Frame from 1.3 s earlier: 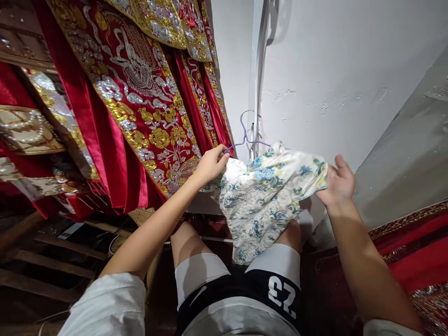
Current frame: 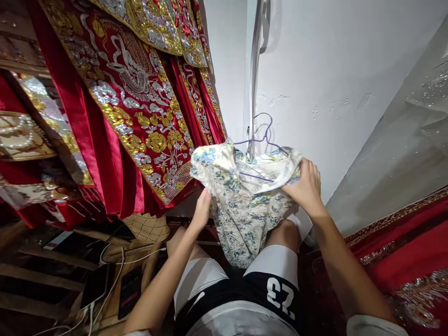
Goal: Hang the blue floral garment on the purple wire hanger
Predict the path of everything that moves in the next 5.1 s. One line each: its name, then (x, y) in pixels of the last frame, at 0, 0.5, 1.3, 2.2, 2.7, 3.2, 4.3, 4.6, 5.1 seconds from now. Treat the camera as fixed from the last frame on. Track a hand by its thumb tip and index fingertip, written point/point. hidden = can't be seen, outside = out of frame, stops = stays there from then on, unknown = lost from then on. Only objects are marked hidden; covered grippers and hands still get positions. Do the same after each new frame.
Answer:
blue floral garment: (244, 201) (239, 212) (248, 204) (250, 204) (247, 203) (248, 200) (249, 211) (242, 230) (246, 232)
purple wire hanger: (259, 156) (247, 166) stops
left hand: (211, 191)/(217, 191) (210, 214)/(212, 215) (240, 231)/(237, 225) (248, 231)/(248, 232) (252, 233)/(252, 235) (249, 212)/(249, 209) unknown
right hand: (280, 180)/(292, 158) (259, 208)/(257, 211) (246, 224)/(249, 234) (248, 226)/(254, 234) (256, 188)/(256, 194) (259, 170)/(258, 175) (253, 214)/(257, 222) (250, 213)/(258, 224) (246, 223)/(239, 215)

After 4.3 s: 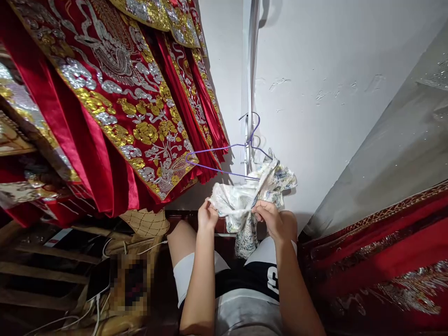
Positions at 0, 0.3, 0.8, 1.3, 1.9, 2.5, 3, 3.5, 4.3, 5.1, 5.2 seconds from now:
blue floral garment: (249, 203) (242, 223) (245, 225) (250, 216) (253, 210) (257, 208) (267, 204) (261, 200) (239, 262) (230, 191) (234, 191)
purple wire hanger: (238, 159) (238, 159) (238, 159) (238, 159) (263, 160) (256, 158) (249, 153) (250, 153) (218, 209) (241, 132) (244, 141)
right hand: (253, 207)/(257, 215) (249, 205)/(257, 216) (245, 216)/(239, 208) (271, 167)/(267, 163) (279, 186)/(277, 186) (293, 187)/(299, 164) unknown

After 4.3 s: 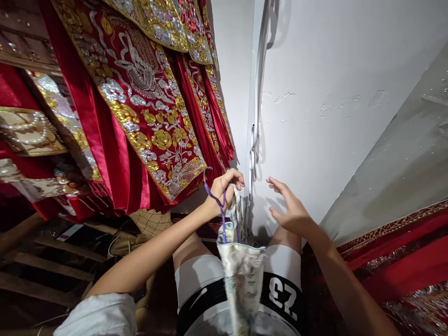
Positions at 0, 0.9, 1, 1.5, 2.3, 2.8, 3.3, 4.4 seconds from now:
blue floral garment: (242, 266) (234, 196) (238, 197) (244, 208) (249, 199) stops
purple wire hanger: (223, 213) (245, 141) (246, 148) (248, 164) stops
left hand: (237, 186)/(241, 185) (206, 206)/(216, 203) (214, 214)/(221, 212) (232, 235)/(231, 230) (245, 236)/(246, 234) (244, 231)/(245, 238) (243, 233)/(244, 236) (244, 235)/(248, 227)
right hand: (268, 209)/(267, 180) (278, 168)/(285, 153) (282, 173)/(289, 159) (254, 212)/(259, 224) (242, 226)/(247, 241) (240, 229)/(246, 245) (241, 233)/(247, 236) (246, 233)/(249, 238)

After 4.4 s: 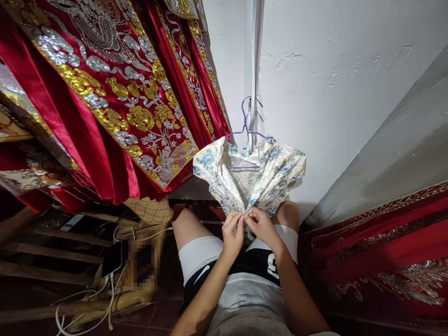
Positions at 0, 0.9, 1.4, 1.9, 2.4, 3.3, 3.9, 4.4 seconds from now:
blue floral garment: (249, 184) (241, 186) (247, 190) (244, 184) (255, 194) (251, 208) (250, 200) (243, 205)
left hand: (242, 218)/(247, 211) (246, 221)/(249, 223) (249, 156)/(251, 152) (186, 169)/(192, 173) (225, 182)/(229, 185) (224, 210)/(212, 218) (205, 177)/(205, 173) (204, 159)/(205, 157)
right hand: (245, 217)/(248, 221) (254, 157)/(255, 160) (254, 155)/(253, 160) (251, 193)/(253, 198) (255, 202)/(253, 211) (266, 172)/(265, 165) (263, 170)/(263, 174) (260, 173)/(259, 178)

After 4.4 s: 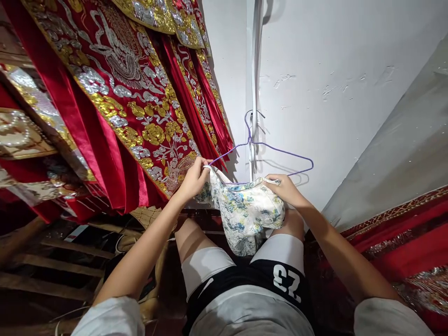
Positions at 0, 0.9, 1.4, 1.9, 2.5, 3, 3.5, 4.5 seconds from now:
blue floral garment: (246, 213) (257, 199) (262, 204) (256, 196) (245, 232) (214, 258) (249, 198) (251, 189)
purple wire hanger: (255, 159) (253, 153) (249, 148) (249, 147) (215, 187) (215, 215) (256, 149) (255, 152)
left hand: (209, 169)/(210, 167) (213, 165)/(217, 163) (230, 151)/(233, 140) (213, 157)/(214, 160) (223, 167)/(219, 175) (245, 190)/(252, 183) (226, 195)/(224, 192) (246, 223)/(242, 217)
right hand: (262, 181)/(262, 186) (282, 164)/(292, 158) unknown

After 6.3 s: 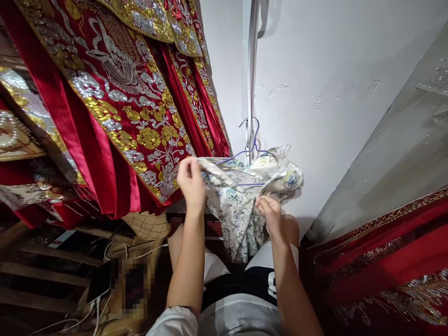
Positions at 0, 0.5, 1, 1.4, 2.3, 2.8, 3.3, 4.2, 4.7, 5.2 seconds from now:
blue floral garment: (245, 201) (249, 218) (247, 242) (253, 221) (245, 218) (256, 211) (253, 210) (247, 258) (181, 251) (236, 197)
purple wire hanger: (246, 163) (246, 163) (246, 163) (246, 163) (265, 167) (252, 164) (246, 158) (232, 218) (211, 183) (245, 154)
left hand: (197, 162)/(201, 165) (211, 194)/(214, 198) (250, 204)/(248, 187) (237, 226)/(224, 230) (220, 170)/(230, 162) (216, 161)/(219, 158) (220, 160)/(219, 159) (245, 200)/(242, 212) (220, 171)/(224, 158) unknown
right hand: (257, 197)/(257, 206) (249, 216)/(251, 229) (248, 213)/(242, 213) (270, 183)/(265, 173) (280, 198)/(274, 184) (302, 190)/(301, 187) (275, 182)/(270, 180) (255, 210)/(252, 193) (244, 193)/(241, 164) (277, 169)/(279, 150)

